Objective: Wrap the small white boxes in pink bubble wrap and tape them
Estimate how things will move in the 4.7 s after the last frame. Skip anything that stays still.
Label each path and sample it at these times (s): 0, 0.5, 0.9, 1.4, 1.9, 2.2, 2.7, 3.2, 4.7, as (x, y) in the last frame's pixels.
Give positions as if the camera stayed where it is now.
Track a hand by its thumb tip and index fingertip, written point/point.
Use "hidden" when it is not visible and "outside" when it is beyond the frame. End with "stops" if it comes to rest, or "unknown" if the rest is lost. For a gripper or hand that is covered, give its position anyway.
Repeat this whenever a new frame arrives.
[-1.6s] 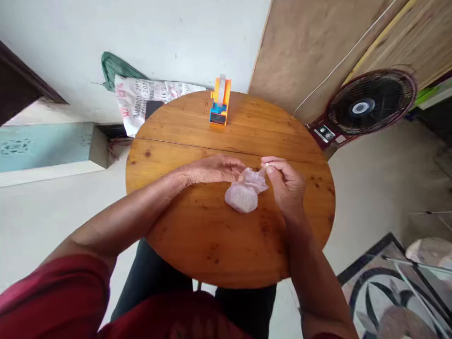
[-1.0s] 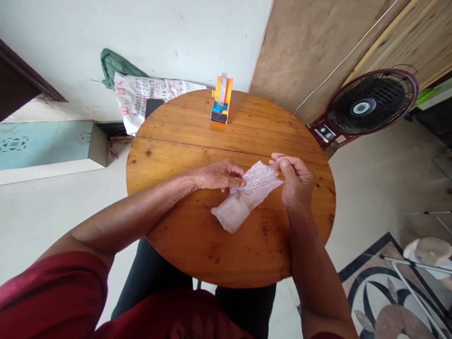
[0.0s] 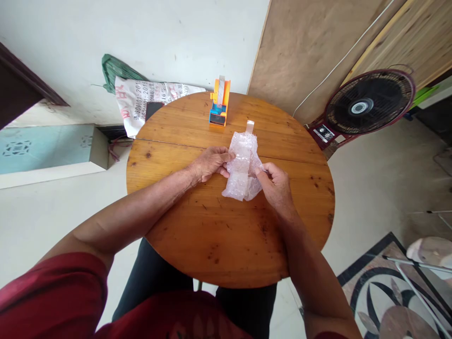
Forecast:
pink bubble wrap sheet: (243, 169) (251, 171) (245, 169) (244, 169) (245, 163) (246, 162) (247, 164) (247, 161) (236, 180)
left hand: (238, 157)/(235, 160) (251, 187)/(256, 175) (232, 157)/(225, 163) (231, 160)/(232, 161) (225, 149)/(226, 143) (223, 149)/(223, 149) (235, 159)/(237, 156) (241, 171)/(238, 170) (242, 167)/(243, 157)
right hand: (257, 170)/(258, 176) (262, 169)/(262, 171) (270, 168)/(266, 164) (257, 164)/(258, 157) (274, 157)/(273, 168) (275, 157)/(271, 162) (272, 158)/(268, 165) stops

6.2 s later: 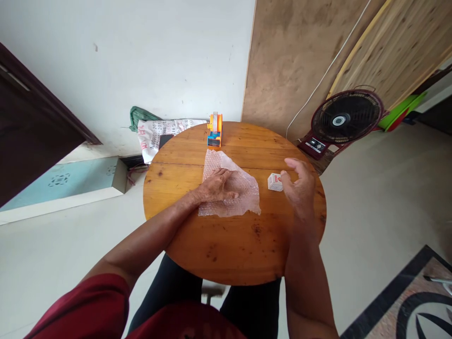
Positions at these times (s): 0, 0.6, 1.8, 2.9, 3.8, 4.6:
left hand: (240, 197)/(237, 176) (234, 203)/(236, 174) (237, 198)/(238, 174) (236, 183)/(236, 168) (235, 186)/(234, 168) (238, 203)/(243, 178)
right hand: (285, 173)/(282, 161) (246, 180)/(248, 170) (239, 174)/(235, 164) (243, 172)/(245, 164) (247, 179)/(246, 174) (244, 196)/(243, 182)

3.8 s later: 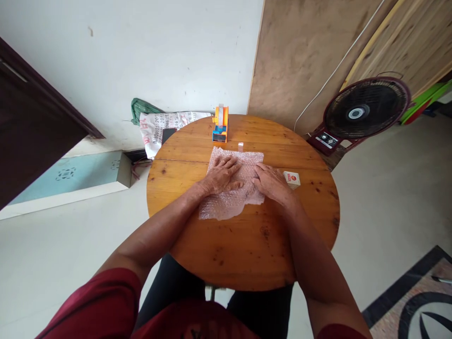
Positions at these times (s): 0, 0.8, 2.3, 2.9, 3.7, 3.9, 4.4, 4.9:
small white box with red logo: (292, 179) (292, 179) (218, 192) (239, 183) (234, 183) (234, 182) (233, 182) (241, 188)
left hand: (242, 185)/(241, 165) (245, 203)/(250, 177) (240, 198)/(248, 177) (236, 173)/(243, 165) (236, 170)/(245, 165) (236, 169)/(244, 166) (239, 168)/(244, 170) (230, 169)/(239, 164)
right hand: (254, 178)/(253, 172) (252, 196)/(250, 181) (227, 201)/(221, 185) (241, 189)/(243, 181) (241, 189)/(236, 176) (242, 189)/(236, 172) (243, 191)/(237, 171) (255, 182)/(243, 169)

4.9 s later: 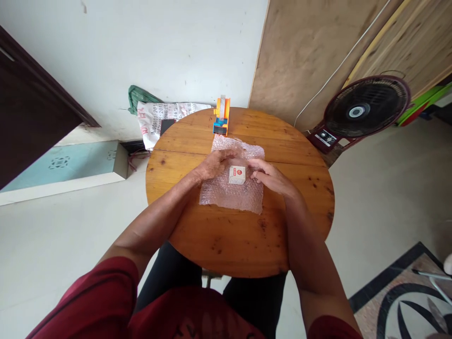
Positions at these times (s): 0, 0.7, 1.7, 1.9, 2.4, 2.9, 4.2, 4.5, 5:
pink bubble wrap sheet: (233, 177) (236, 177) (242, 170) (243, 172) (245, 176) (244, 175) (238, 170) (238, 171) (234, 173)
left hand: (230, 162)/(239, 157) (227, 202)/(230, 199) (244, 177)/(238, 178) (242, 176)/(239, 178) (242, 179)/(237, 181) (241, 181)/(235, 179) (232, 178)/(229, 175) (225, 176)/(223, 177) (219, 178)/(203, 167)
right hand: (255, 176)/(244, 163) (254, 170)/(249, 155) (247, 175)/(248, 177) (250, 173)/(251, 177) (250, 172)/(250, 178) (247, 178)/(252, 181) (242, 184)/(238, 187) stops

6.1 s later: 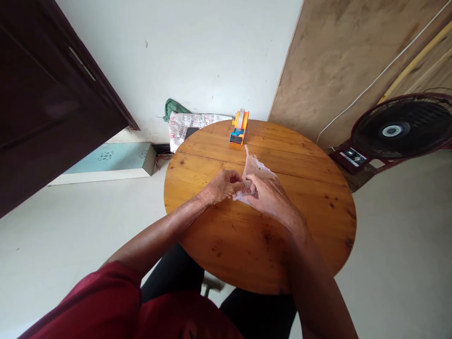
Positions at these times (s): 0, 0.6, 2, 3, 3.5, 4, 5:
pink bubble wrap sheet: (253, 177) (254, 175) (261, 188) (259, 188) (259, 189) (260, 187) (258, 181)
left hand: (244, 186)/(241, 188) (247, 192)/(247, 198) (247, 196)/(250, 192) (247, 195)/(250, 192) (249, 195)/(253, 193) stops
right hand: (247, 194)/(245, 188) (250, 195)/(245, 184) (267, 169)/(262, 164) (257, 165)/(258, 168) (253, 165)/(257, 170) (261, 163)/(265, 161) (263, 193)/(269, 203)

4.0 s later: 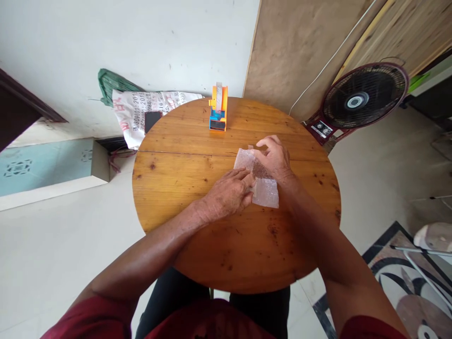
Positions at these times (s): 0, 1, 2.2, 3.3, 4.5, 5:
pink bubble wrap sheet: (257, 179) (255, 174) (245, 173) stops
left hand: (248, 193)/(252, 190) (249, 192)/(252, 188) (245, 182)/(243, 182) (245, 187)/(244, 185) (249, 186)/(253, 184) (247, 188)/(247, 190)
right hand: (253, 151)/(255, 148) (263, 187)/(270, 196) (260, 191)/(248, 187) (257, 185)/(247, 186) (247, 157)/(251, 160) (248, 157)/(254, 161)

